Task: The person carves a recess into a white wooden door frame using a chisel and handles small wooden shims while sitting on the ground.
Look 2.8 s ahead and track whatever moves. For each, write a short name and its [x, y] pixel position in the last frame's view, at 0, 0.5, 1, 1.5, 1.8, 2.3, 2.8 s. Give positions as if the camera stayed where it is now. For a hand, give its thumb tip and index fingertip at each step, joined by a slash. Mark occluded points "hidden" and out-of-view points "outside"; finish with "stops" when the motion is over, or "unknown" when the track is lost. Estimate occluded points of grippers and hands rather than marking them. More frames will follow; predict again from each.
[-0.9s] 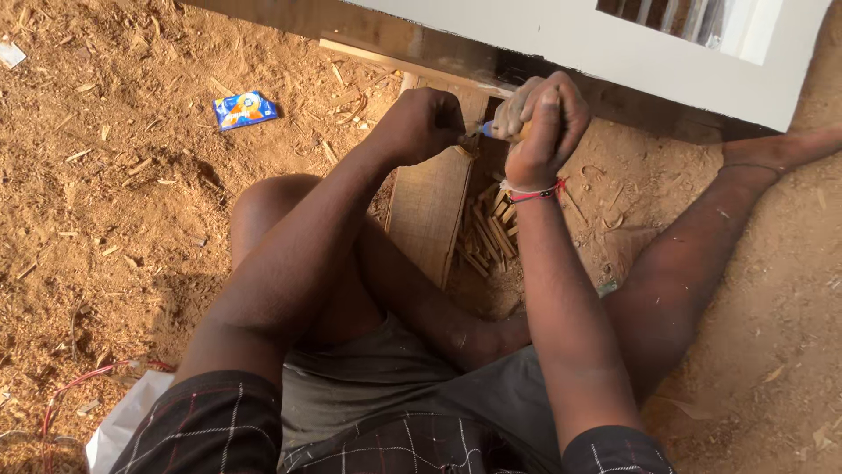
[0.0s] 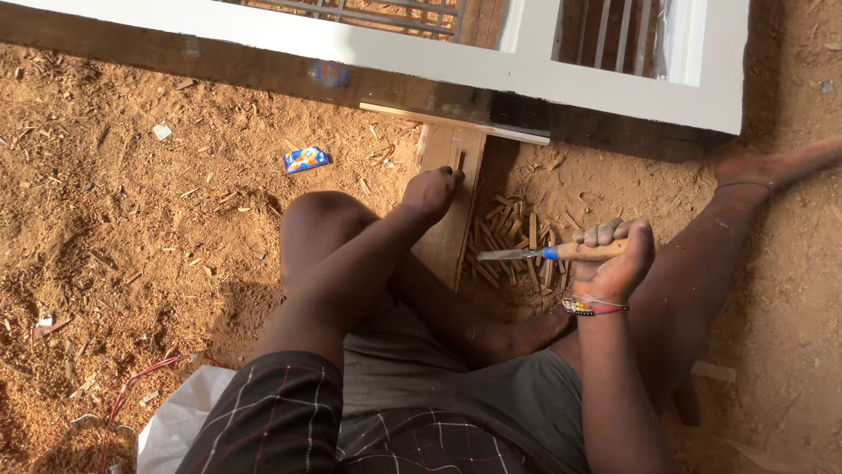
wood-handled chisel with blue collar: [550, 253] [537, 235] [529, 202] [504, 217] [493, 221] [496, 206] [479, 246]
small wooden shim: [459, 166] [456, 148] [464, 148] [456, 149] [465, 155] [469, 152] [458, 151]
left hand: [452, 179]/[458, 180] [441, 165]/[446, 167] [448, 179]/[462, 169] [445, 173]/[451, 170] [450, 170]/[456, 170] [459, 182]/[464, 166] [477, 204]/[487, 171]
right hand: [644, 225]/[622, 238] [621, 227]/[594, 225] [552, 231]/[531, 215] [517, 242]/[503, 221] [509, 236]/[494, 227] [496, 225]/[497, 205] [472, 270]/[483, 237]

